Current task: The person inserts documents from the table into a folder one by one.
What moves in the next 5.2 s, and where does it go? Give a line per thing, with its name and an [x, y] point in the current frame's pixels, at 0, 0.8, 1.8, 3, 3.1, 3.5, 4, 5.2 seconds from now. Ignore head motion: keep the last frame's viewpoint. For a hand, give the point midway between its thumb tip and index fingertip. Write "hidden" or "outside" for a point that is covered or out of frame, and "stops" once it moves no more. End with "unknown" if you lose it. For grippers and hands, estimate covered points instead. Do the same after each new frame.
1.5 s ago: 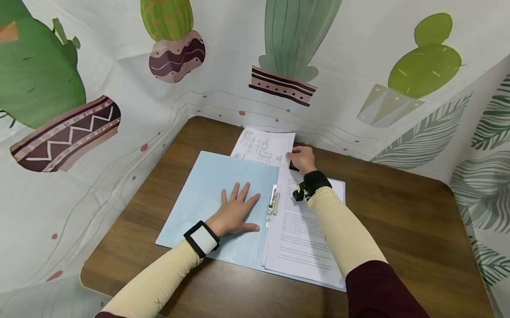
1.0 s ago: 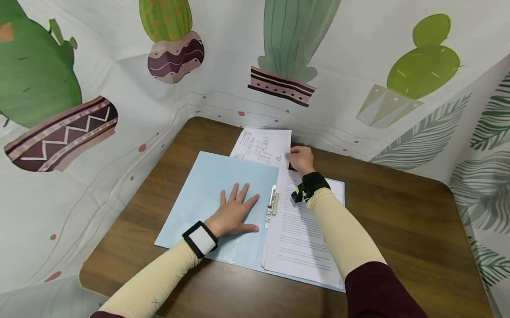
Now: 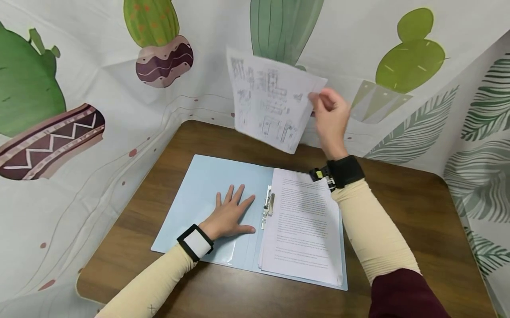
white sheet with technical drawing: [273, 101] [341, 146] [313, 215] [306, 223] stops
right hand: [307, 95] [376, 137] [341, 191] [331, 198] [331, 199] [333, 198] [320, 220] [315, 234]

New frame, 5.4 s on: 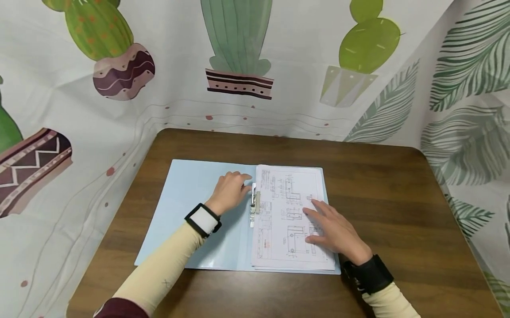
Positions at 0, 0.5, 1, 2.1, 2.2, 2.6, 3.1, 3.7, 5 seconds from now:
left hand: [248, 184] [252, 184] [252, 187] [251, 207] [251, 207] [251, 209] [251, 209] [229, 202] [154, 192]

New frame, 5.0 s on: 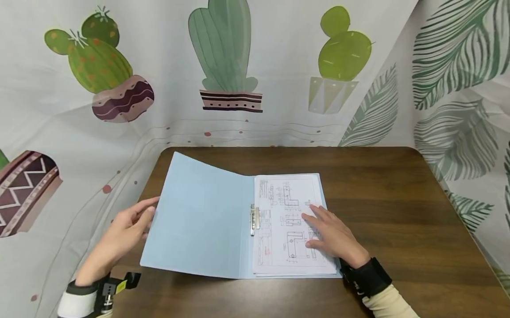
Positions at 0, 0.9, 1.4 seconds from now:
light blue folder: [243, 222] [285, 219] [287, 225]
left hand: [156, 202] [276, 194] [279, 202]
right hand: [300, 230] [305, 221] unknown

